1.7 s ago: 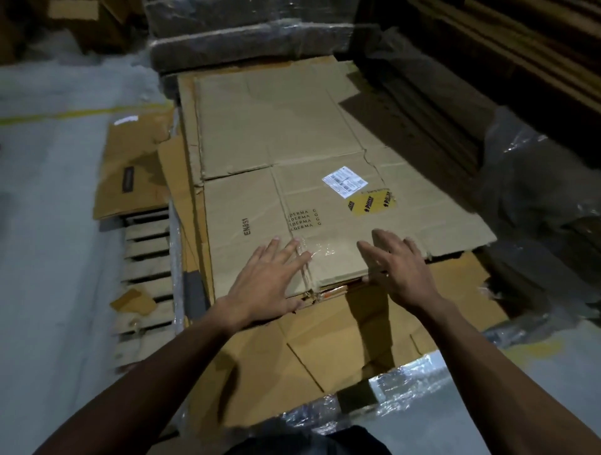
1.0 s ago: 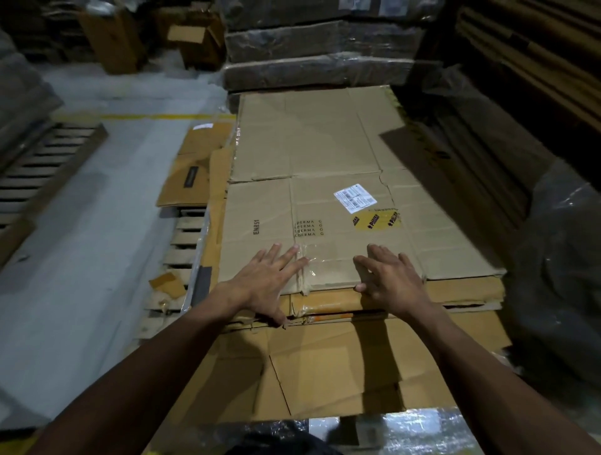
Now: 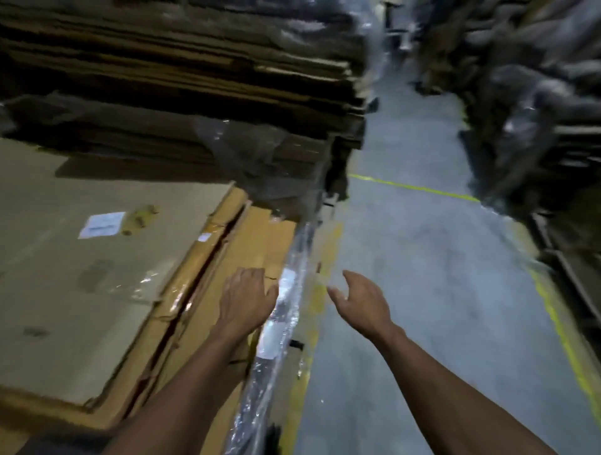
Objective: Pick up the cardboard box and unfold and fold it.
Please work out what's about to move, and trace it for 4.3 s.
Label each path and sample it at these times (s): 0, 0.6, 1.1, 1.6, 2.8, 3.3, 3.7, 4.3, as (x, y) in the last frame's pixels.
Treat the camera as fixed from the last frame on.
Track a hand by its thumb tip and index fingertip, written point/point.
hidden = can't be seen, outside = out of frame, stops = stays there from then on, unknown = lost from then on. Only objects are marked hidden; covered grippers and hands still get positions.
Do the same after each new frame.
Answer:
left hand: (276, 283)/(260, 284) outside unknown
right hand: (331, 286)/(345, 274) outside unknown

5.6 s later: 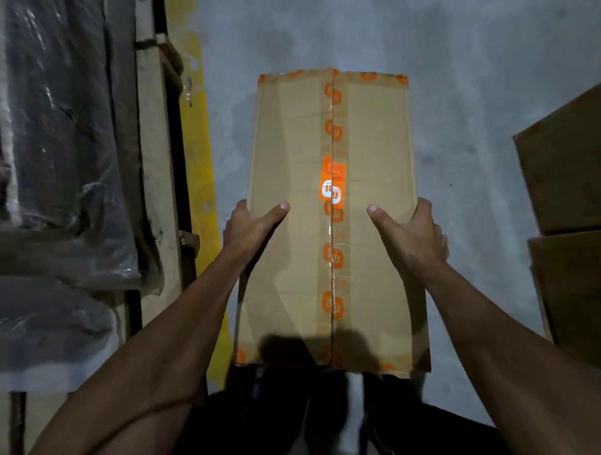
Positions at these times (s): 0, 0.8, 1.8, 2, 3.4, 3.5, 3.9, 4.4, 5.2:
cardboard box with orange logo tape: (333, 220) (333, 248) (336, 298) (341, 365) (413, 361) (416, 348) outside (383, 447) (369, 293)
left hand: (287, 202)/(263, 203) (288, 324)/(264, 279) (281, 359)/(251, 283) (265, 374)/(232, 285) (291, 379)/(258, 280) (306, 367)/(264, 275) outside/(180, 295) (293, 294)/(181, 180) (298, 278)/(274, 286)
right hand: (374, 205)/(412, 201) (356, 332)/(396, 291) (387, 368)/(428, 312) (424, 392)/(471, 335) outside (508, 422)/outside outside (575, 329)/outside (443, 289)/(478, 257)

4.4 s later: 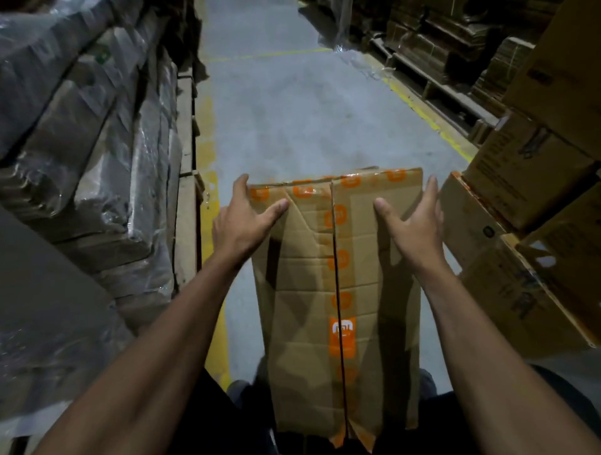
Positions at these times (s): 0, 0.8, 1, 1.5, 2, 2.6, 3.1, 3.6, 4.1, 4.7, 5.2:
cardboard box with orange logo tape: (340, 300) (332, 266) (325, 268) (326, 279) (326, 278) (304, 280) (319, 281) (316, 283) (329, 280) (320, 288) (322, 285)
left hand: (288, 200)/(247, 175) (289, 260)/(274, 277) (287, 255)/(266, 264) (322, 276)/(313, 257) (336, 278)/(322, 275) (265, 281)/(251, 273) (273, 292)/(261, 298) (270, 294)/(258, 302) (271, 295)/(252, 298) (269, 296)/(256, 302) (270, 288)/(259, 298)
right hand: (378, 198)/(431, 174) (365, 245)/(388, 241) (359, 250)/(383, 241) (349, 277)/(370, 262) (348, 278)/(370, 262) (348, 278)/(370, 262) (346, 278)/(368, 262) (320, 291)/(320, 259) (410, 269)/(418, 237) (390, 284)/(387, 300) (377, 296)/(388, 298)

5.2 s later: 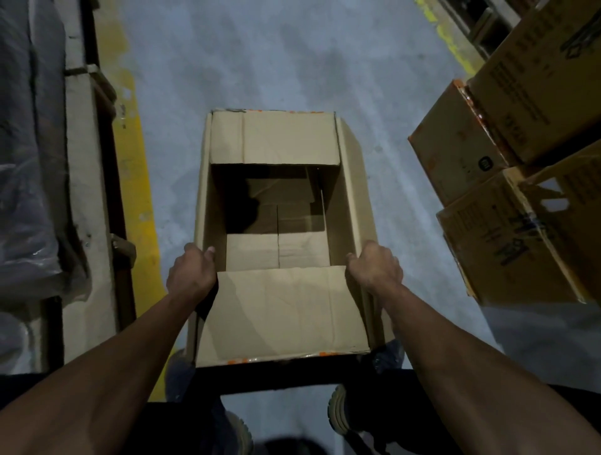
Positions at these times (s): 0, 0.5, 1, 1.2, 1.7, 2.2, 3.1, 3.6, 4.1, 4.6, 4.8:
cardboard box with orange logo tape: (280, 239) (275, 197) (270, 194) (269, 200) (269, 208) (256, 252) (253, 225) (261, 184) (262, 199) (258, 212) (257, 218)
left hand: (208, 247)/(196, 258) (241, 216)/(234, 203) (272, 213)/(240, 236) (271, 285)/(252, 292) (270, 320)/(258, 311) (278, 379)/(251, 355) (261, 151)/(260, 152) (273, 107)/(261, 79) (263, 118)/(261, 113) (220, 181)/(196, 154) (200, 221)/(169, 189)
right hand: (350, 252)/(363, 253) (347, 210)/(357, 222) (340, 225)/(358, 231) (343, 230)/(359, 234) (345, 241)/(352, 233) (334, 279)/(348, 265) (323, 192)/(340, 174) (319, 193)/(334, 171) (321, 193)/(336, 172) (325, 210)/(345, 186) (323, 241)/(342, 225)

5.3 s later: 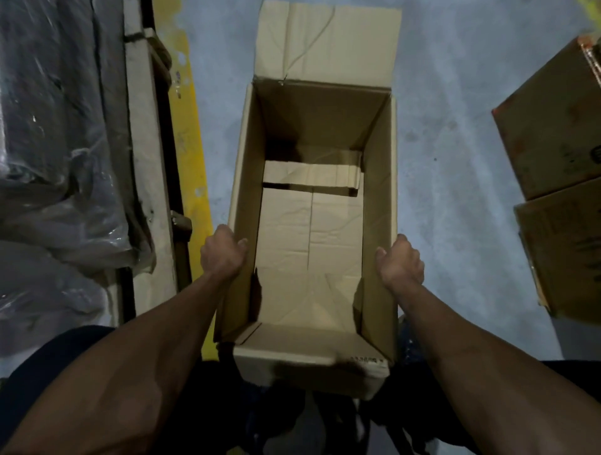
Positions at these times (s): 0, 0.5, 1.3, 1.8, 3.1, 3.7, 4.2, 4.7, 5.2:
cardboard box with orange logo tape: (312, 216) (326, 227) (340, 232) (361, 205) (368, 210) (490, 222) (473, 245) (417, 196) (355, 35)
left hand: (243, 238)/(228, 241) (247, 235)/(237, 241) (204, 225)/(185, 223) (366, 310)/(350, 280) (257, 175)/(196, 84) (347, 309)/(367, 241) (415, 373)/(378, 263) (356, 262)/(346, 253) (319, 31)/(317, 12)
right hand: (382, 248)/(394, 245) (422, 247)/(429, 243) (492, 246)/(495, 239) (513, 226)/(513, 228) (512, 208)/(523, 205) (550, 178)/(549, 180) (540, 191)/(554, 179) (462, 163)/(509, 108) (481, 213)/(485, 213)

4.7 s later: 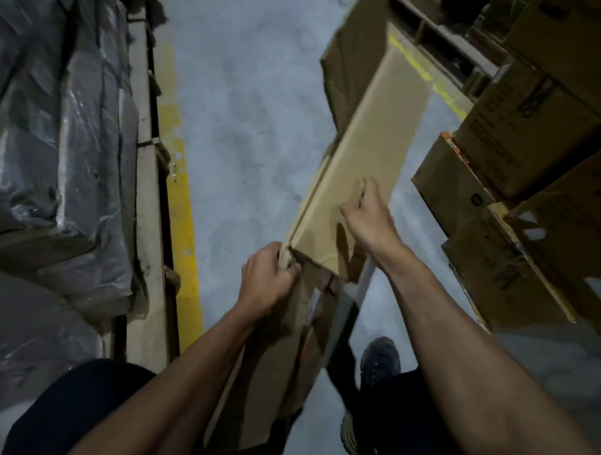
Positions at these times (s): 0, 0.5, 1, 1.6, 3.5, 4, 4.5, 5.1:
cardboard box with orange logo tape: (329, 220) (283, 141) outside outside outside outside outside hidden
left hand: (298, 266)/(292, 261) (262, 141)/(259, 134) outside outside outside/(70, 58) outside unknown
right hand: (347, 199)/(369, 171) (367, 227)/(380, 232) outside outside outside unknown

